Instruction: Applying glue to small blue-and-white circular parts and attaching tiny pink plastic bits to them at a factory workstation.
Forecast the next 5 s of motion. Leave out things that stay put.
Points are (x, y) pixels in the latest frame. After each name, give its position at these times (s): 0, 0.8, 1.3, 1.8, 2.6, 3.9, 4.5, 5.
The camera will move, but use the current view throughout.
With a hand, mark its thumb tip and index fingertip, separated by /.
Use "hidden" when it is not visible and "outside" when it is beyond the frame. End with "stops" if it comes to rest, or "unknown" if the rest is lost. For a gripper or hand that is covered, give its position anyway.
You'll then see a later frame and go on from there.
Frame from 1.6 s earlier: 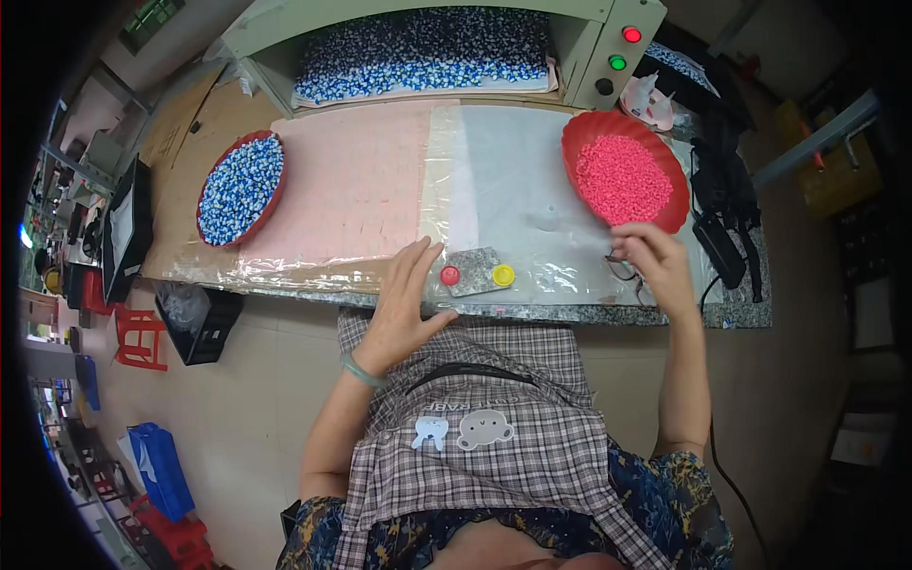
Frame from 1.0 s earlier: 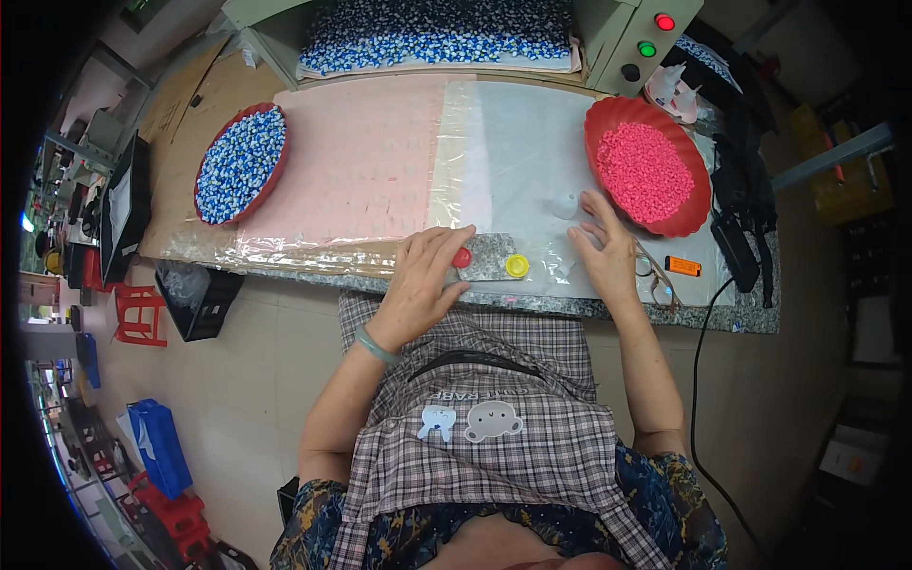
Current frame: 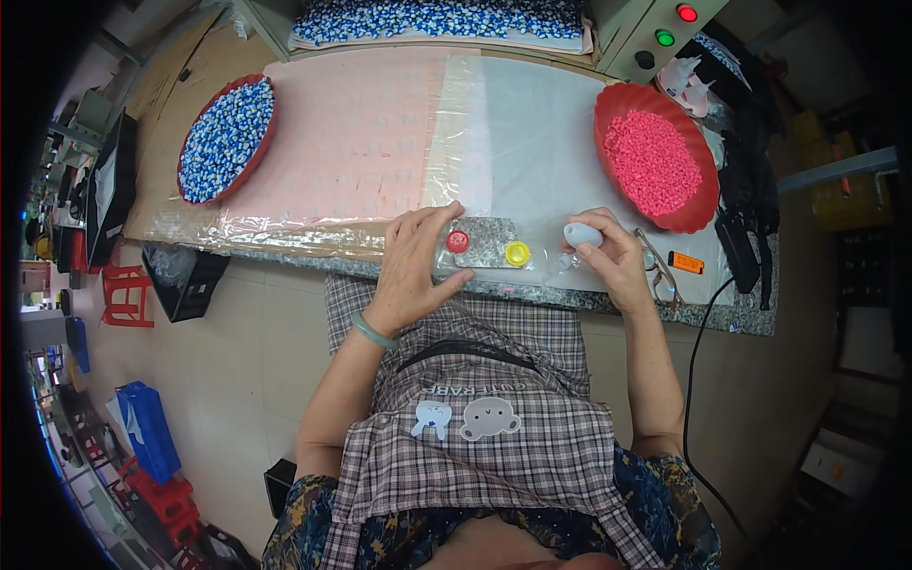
small translucent glue bottle: (581, 235) (557, 249) (554, 249) (553, 249) (553, 238) (570, 225) (577, 223) (605, 210)
right hand: (577, 247)/(569, 222) (557, 261)/(548, 237) (555, 262)/(546, 240) (555, 261)/(545, 240) (556, 254)/(555, 225) (574, 237)/(575, 211) (582, 235)/(587, 212) (606, 225)/(613, 202)

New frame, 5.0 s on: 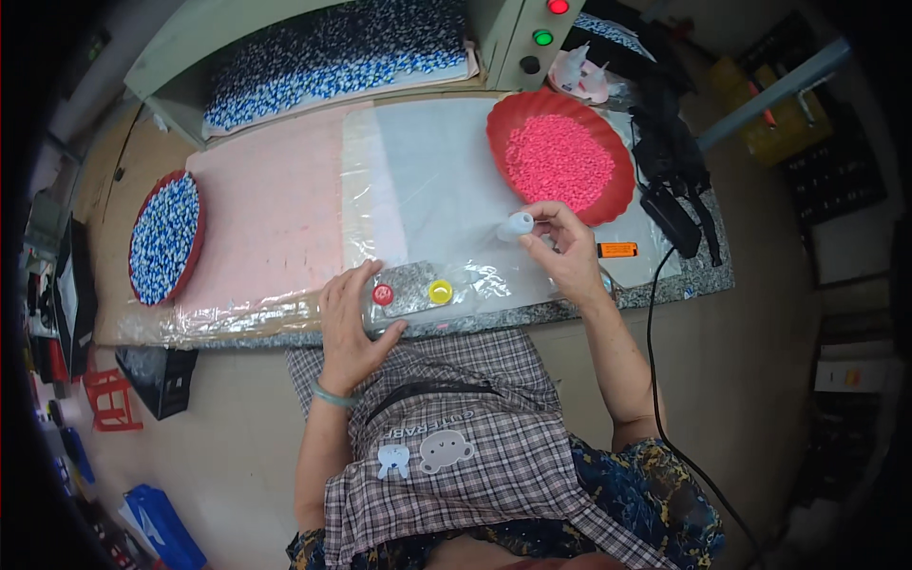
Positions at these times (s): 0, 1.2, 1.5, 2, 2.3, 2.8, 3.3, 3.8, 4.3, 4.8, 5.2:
small translucent glue bottle: (516, 225) (457, 327) (440, 342) (433, 348) (436, 344) (437, 343) (441, 343) (454, 329) (458, 318) (465, 323) (474, 319)
small translucent nozzle cap: (489, 289) (489, 289) (489, 289) (489, 289) (487, 279) (492, 266) (508, 262) (523, 264) (522, 296) (521, 314) (583, 248)
left hand: (400, 323)/(367, 260) (451, 353)/(441, 302) (444, 358)/(435, 330) (435, 358)/(425, 340) (440, 355)/(430, 337) (440, 352)/(430, 334) (444, 350)/(435, 333) (458, 342)/(450, 321) (464, 331)/(453, 310) (470, 336)/(458, 313) (475, 332)/(466, 306)
right hand: (522, 238)/(524, 214) (470, 337)/(466, 312) (453, 353)/(448, 330) (495, 293)/(487, 260) (483, 286)/(479, 265) (497, 276)/(497, 259) (509, 271)/(514, 259) (521, 266)/(510, 251) (503, 314)/(486, 283) (481, 342)/(474, 310) (487, 337)/(486, 307)

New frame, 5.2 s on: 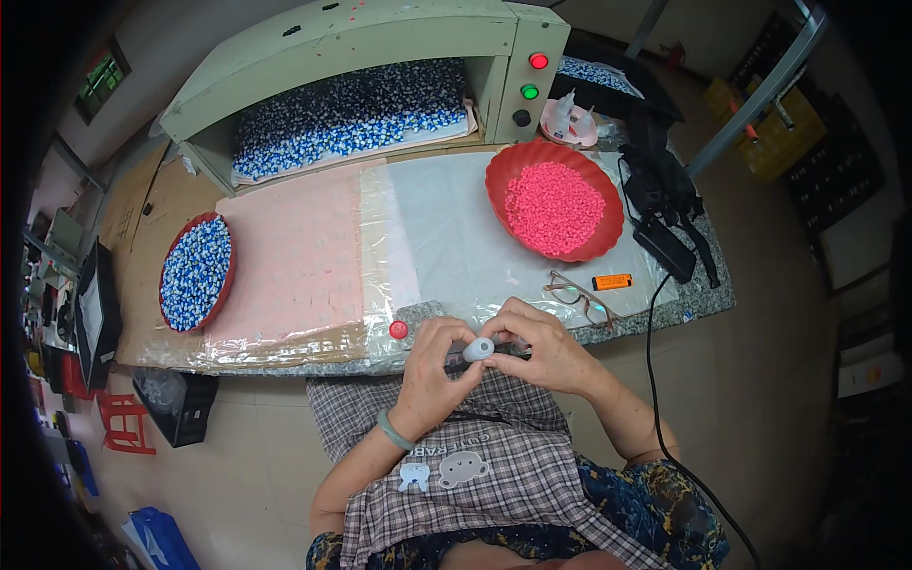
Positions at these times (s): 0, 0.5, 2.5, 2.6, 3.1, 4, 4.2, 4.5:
small translucent glue bottle: (477, 349) (588, 200) (614, 132) (610, 136) (514, 285) (488, 314) (493, 321) (500, 329)
small translucent nozzle cap: (572, 282) (625, 213) hidden hidden (562, 274) (542, 292) (540, 299) (539, 299)
left hand: (480, 362)/(469, 338) (385, 319)/(364, 280) (346, 326)/(334, 304) (341, 327)/(329, 303) (512, 315)/(503, 266) (489, 326)/(484, 304) (495, 333)/(491, 310) (501, 342)/(502, 317)
right hand: (488, 364)/(487, 337) (592, 209)/(600, 196) (615, 137)/(623, 135) (612, 142)/(618, 138) (524, 297)/(524, 270) (542, 298)/(532, 290) (542, 306)/(533, 295) (540, 310)/(529, 298)

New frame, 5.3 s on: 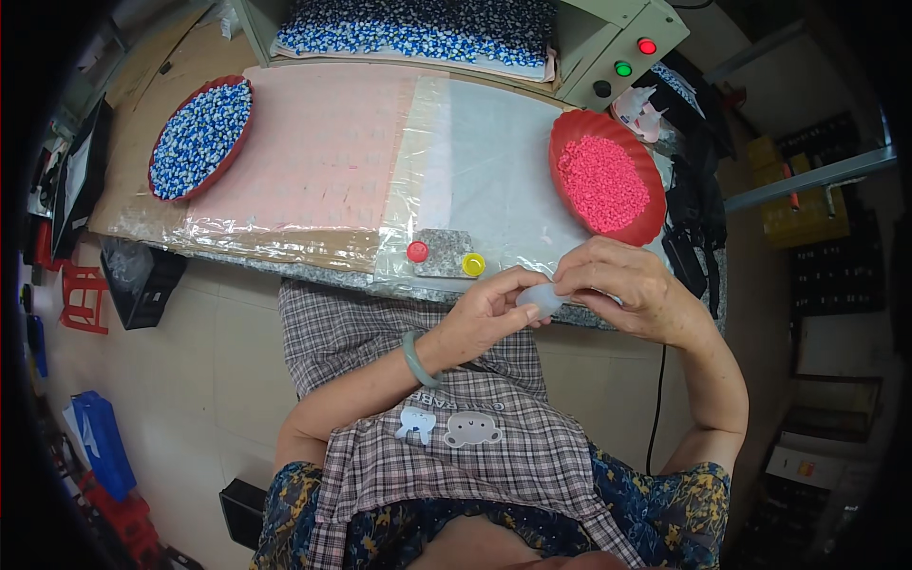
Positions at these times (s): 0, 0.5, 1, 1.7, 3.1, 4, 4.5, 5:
small translucent glue bottle: (539, 301) (543, 301) (540, 284) (539, 291) (543, 293) (543, 272) (545, 285) (544, 275)
left hand: (534, 307)/(551, 282) (540, 311)/(555, 285) (538, 298)/(550, 269) (535, 294)/(551, 274) (538, 295)/(557, 278) (538, 286)/(544, 260) (539, 295)/(557, 273) (538, 283)/(552, 257)
right hand: (576, 299)/(565, 286) (574, 306)/(571, 283) (558, 292)/(582, 264) (574, 298)/(562, 269) (579, 303)/(562, 262) (557, 283)/(581, 260) (576, 288)/(566, 262) (568, 288)/(571, 250)

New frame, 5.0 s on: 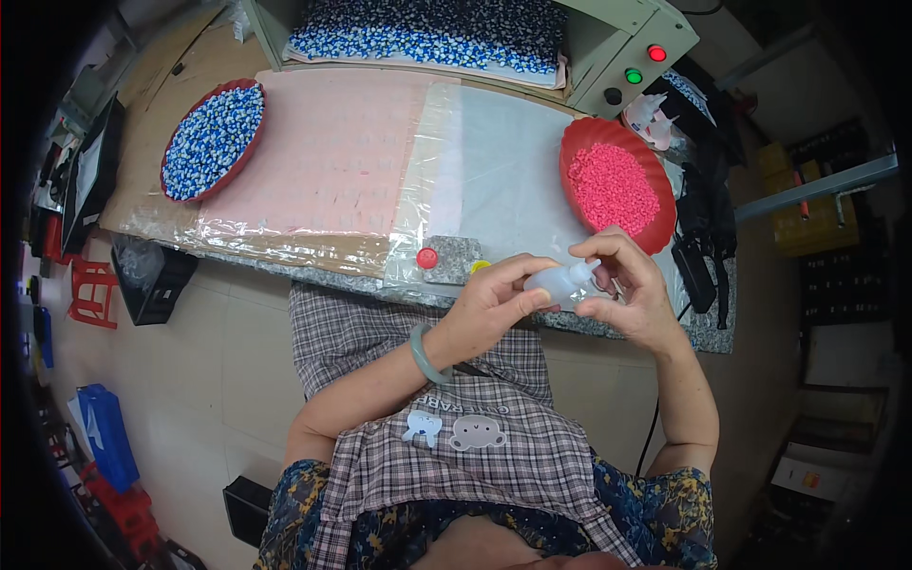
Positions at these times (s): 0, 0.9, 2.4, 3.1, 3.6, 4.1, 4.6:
small translucent glue bottle: (553, 284) (547, 277) (545, 271) stops
right hand: (576, 296)/(581, 259) (573, 289)/(571, 253) (576, 282)/(574, 241) (567, 282)/(569, 244) (575, 279)/(573, 236) (574, 278)/(574, 238) (560, 281)/(587, 257)

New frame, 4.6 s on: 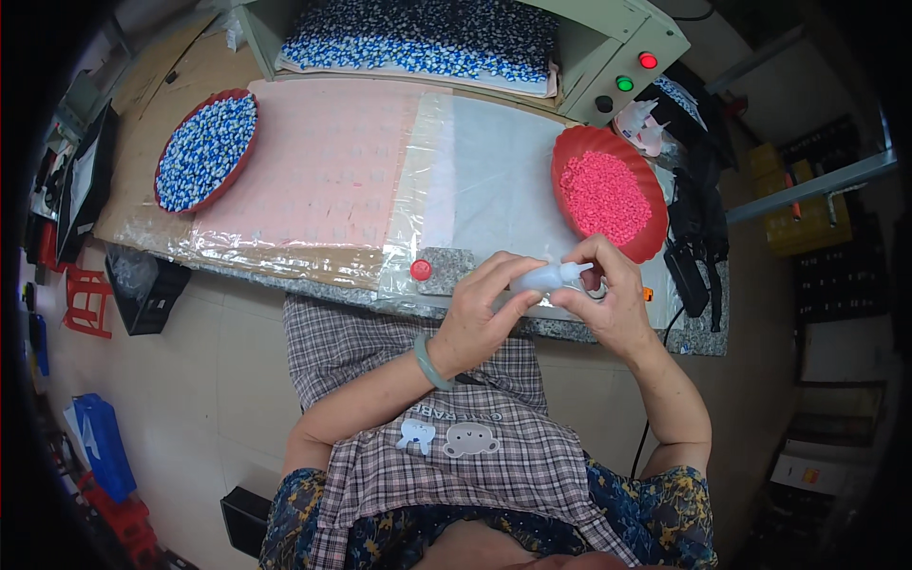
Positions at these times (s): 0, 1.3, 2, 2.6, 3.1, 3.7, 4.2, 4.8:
left hand: (534, 295)/(540, 263) (535, 297)/(539, 267) (531, 301)/(538, 272) (525, 305)/(534, 280) (526, 299)/(532, 272) (528, 305)/(533, 277) (532, 307)/(535, 281) (531, 301)/(532, 273)
right hand: (551, 292)/(576, 268) (558, 295)/(573, 266) (558, 298)/(566, 256) (559, 309)/(567, 261) (556, 295)/(569, 271) (559, 300)/(570, 266) (563, 305)/(567, 268) (551, 278)/(561, 273)

